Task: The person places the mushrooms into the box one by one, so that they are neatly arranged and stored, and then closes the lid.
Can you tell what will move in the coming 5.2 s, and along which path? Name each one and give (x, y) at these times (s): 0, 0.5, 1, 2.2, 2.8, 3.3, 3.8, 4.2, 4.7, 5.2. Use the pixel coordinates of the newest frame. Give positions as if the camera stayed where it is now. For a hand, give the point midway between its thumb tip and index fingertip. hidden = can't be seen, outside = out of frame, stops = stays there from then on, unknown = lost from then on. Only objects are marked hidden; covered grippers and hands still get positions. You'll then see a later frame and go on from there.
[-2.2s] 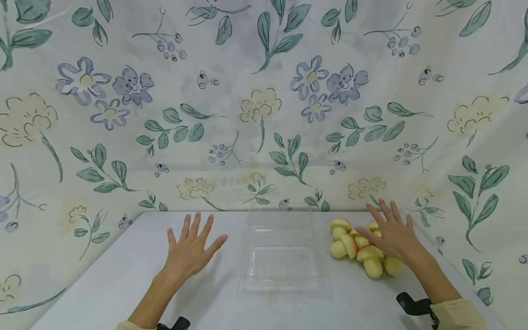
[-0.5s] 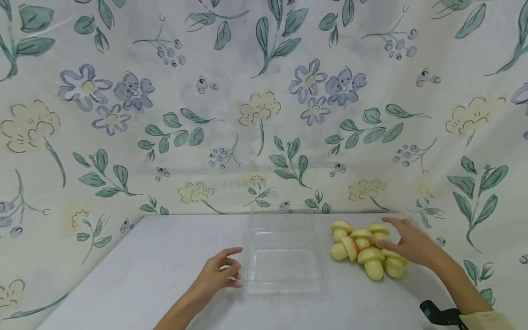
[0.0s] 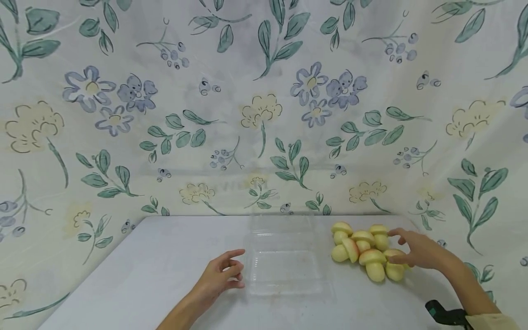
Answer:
pale yellow toy mushroom: (395, 265) (393, 262) (393, 261) (392, 259) (393, 253) (391, 243) (384, 238) (373, 241) (365, 242) (340, 234)
right hand: (372, 246) (373, 255) (371, 258) (370, 258) (370, 251) (370, 241) (362, 237) (353, 240) (344, 240) (320, 233)

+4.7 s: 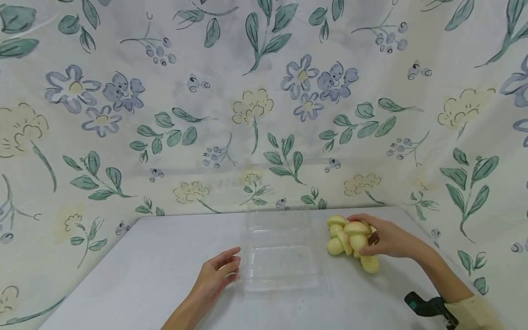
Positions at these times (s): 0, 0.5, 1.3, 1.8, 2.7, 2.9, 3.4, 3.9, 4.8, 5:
pale yellow toy mushroom: (358, 236) (333, 228) (302, 227) (290, 233) (264, 243) (260, 247) stops
right hand: (338, 234) (314, 228) (284, 227) (272, 233) (246, 242) (243, 245) (241, 244) (242, 242) (246, 244) (250, 241)

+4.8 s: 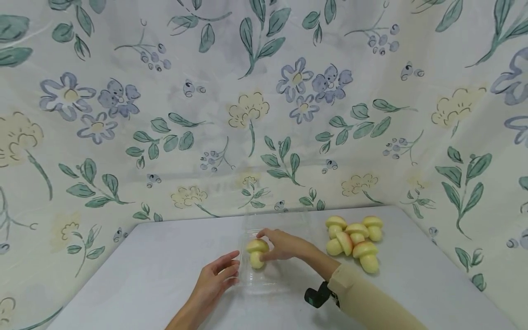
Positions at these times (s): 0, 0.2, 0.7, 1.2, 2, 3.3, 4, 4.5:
right hand: (245, 247) (249, 244) (269, 241) (298, 234) (328, 235) (346, 239) (351, 248) (348, 248)

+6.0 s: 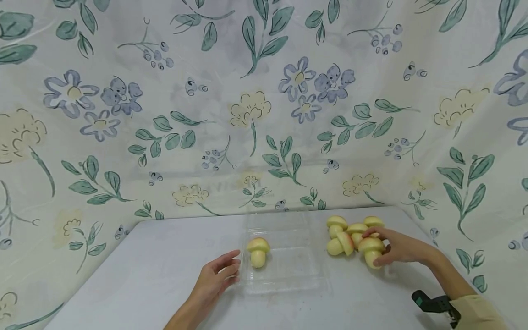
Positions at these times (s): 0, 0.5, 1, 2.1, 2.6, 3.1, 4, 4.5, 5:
pale yellow toy mushroom: (372, 252) (370, 244) (364, 242) (343, 250) (331, 238) (312, 232) (292, 239) (282, 243) (280, 248)
right hand: (351, 247) (352, 241) (346, 239) (325, 246) (312, 235) (294, 229) (274, 238) (264, 241) (263, 245)

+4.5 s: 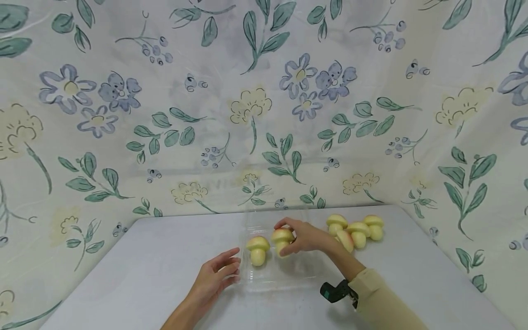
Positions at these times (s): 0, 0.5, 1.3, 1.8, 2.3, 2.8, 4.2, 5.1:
right hand: (264, 240) (262, 244) (265, 242) (267, 241) (271, 239) (281, 236) (323, 235) (328, 236)

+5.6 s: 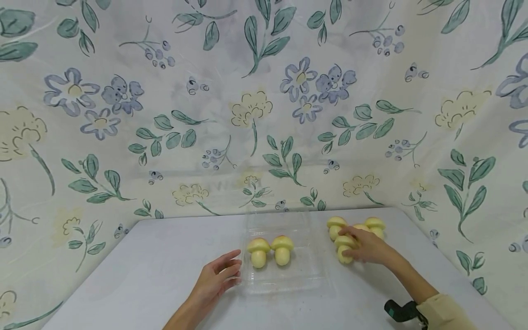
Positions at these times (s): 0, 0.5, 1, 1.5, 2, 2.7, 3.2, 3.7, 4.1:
pale yellow toy mushroom: (346, 249) (344, 250) (344, 249) (344, 250) (341, 247) (338, 242) (328, 235) (321, 233) (312, 234)
right hand: (326, 243) (325, 247) (324, 247) (324, 247) (322, 244) (318, 238) (309, 234) (300, 232) (293, 233)

